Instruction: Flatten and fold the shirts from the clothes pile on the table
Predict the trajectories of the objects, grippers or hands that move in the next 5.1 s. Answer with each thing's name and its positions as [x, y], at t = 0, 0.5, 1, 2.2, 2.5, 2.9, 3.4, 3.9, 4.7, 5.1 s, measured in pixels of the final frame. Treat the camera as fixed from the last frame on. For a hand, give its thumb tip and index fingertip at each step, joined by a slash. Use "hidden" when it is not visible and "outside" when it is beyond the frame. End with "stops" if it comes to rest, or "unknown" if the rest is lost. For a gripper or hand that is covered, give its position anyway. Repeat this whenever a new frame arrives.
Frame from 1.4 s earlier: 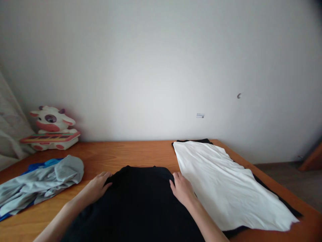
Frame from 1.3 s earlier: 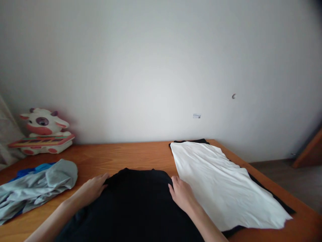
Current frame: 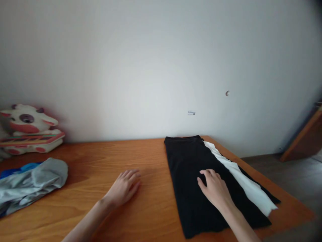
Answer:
gray T-shirt: [33, 183] [33, 183] [33, 183] [99, 189] [121, 173] [147, 163] [136, 171] [130, 172] [131, 178] [128, 182]
blue patterned shirt: [20, 169] [20, 169] [20, 169] [20, 169] [20, 169] [53, 188] [25, 197] stops
left hand: [138, 184]/[142, 180] [117, 175]/[115, 174] unknown
right hand: [200, 178]/[200, 174] [148, 181]/[145, 172] [144, 172]/[143, 168] unknown

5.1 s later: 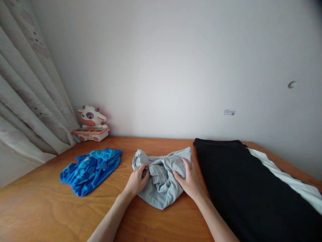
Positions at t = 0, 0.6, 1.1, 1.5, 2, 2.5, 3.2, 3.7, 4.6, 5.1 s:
left hand: [149, 170]/[151, 167] [150, 173]/[152, 167] [151, 172]/[155, 169] [154, 176]/[156, 168] [153, 174]/[147, 157] [143, 165]/[144, 170] [143, 162]/[153, 166] [156, 177]/[154, 170] [154, 174]/[154, 175] [154, 173]/[153, 175]
right hand: [175, 171]/[183, 159] [170, 176]/[173, 162] [163, 183]/[165, 172] [171, 171]/[169, 173] [181, 164]/[174, 167] [171, 169]/[169, 178] [156, 191]/[167, 164] [162, 184]/[168, 169] [161, 205]/[166, 169] [165, 199]/[163, 173]

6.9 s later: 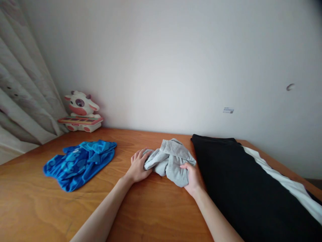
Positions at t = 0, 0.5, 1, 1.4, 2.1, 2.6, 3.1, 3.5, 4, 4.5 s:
gray T-shirt: [170, 162] [166, 163] [163, 161] [159, 160] [166, 161] [161, 158] [163, 161] [164, 163] [163, 162] [161, 166]
left hand: [149, 169]/[153, 153] [134, 151]/[138, 151] [133, 149]/[134, 150] [121, 145]/[124, 150] [147, 168]/[148, 167] [139, 158]/[140, 155] [160, 186]/[167, 176] [167, 192]/[166, 164] [156, 164]/[154, 150] [154, 181]/[170, 169]

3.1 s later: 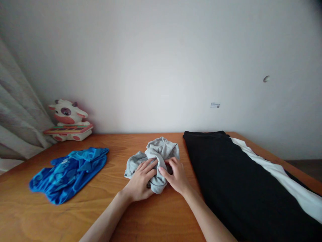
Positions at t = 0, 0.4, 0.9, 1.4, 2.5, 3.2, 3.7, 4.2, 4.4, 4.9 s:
gray T-shirt: [155, 161] [155, 162] [154, 162] [153, 166] [154, 170] [154, 174] [157, 170] [153, 173] [153, 173] [156, 168]
left hand: [154, 186]/[159, 175] [160, 190]/[157, 164] [148, 165]/[145, 152] [147, 182]/[161, 168] [144, 170]/[144, 177] [144, 173]/[152, 157] [127, 152]/[128, 151] [126, 151]/[134, 156] [125, 151]/[133, 155] [131, 153]/[135, 155]
right hand: [160, 167]/[163, 166] [163, 165]/[163, 168] [152, 179]/[149, 179] [174, 156]/[176, 152] [175, 156]/[176, 165] [171, 159]/[172, 159] [192, 153]/[198, 149] [164, 183]/[163, 163] [168, 169]/[166, 165] [191, 149]/[186, 151]

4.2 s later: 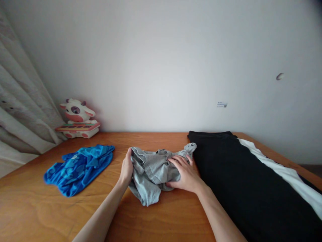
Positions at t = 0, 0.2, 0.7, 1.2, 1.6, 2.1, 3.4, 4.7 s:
left hand: [131, 149]/[138, 154] [131, 149]/[138, 153] [136, 151]/[140, 153] [147, 171]/[148, 150] [154, 179]/[153, 160] [145, 162]/[147, 175] [126, 150]/[121, 150] [129, 155]/[133, 159]
right hand: [168, 181]/[167, 162] [172, 168]/[170, 164] [196, 149]/[191, 150] [199, 148]/[192, 147] [176, 161]/[177, 151] [187, 158]/[183, 168] [189, 153]/[197, 152] [183, 156]/[182, 154]

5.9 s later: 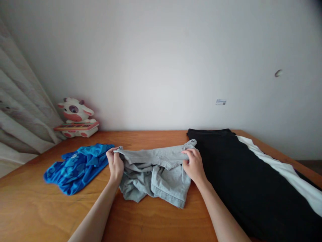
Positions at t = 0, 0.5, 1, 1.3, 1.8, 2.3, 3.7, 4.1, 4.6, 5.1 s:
gray T-shirt: [154, 173] [155, 172] [156, 174] [157, 187] [153, 183] [152, 183] [150, 185] [150, 185] [151, 182] [150, 180]
left hand: [116, 151]/[116, 149] [122, 148]/[123, 154] [139, 168]/[141, 165] [129, 190]/[126, 193] [121, 147]/[118, 143] [148, 166]/[149, 159] [139, 155]/[140, 156] [147, 163]/[146, 161] stops
right hand: [186, 160]/[181, 153] [189, 150]/[191, 158] [185, 159]/[183, 162] [193, 181]/[190, 184] [193, 149]/[195, 143] [185, 154]/[190, 149] [187, 160]/[180, 150] [177, 158]/[176, 158] [177, 158]/[176, 156] [167, 153]/[165, 150]

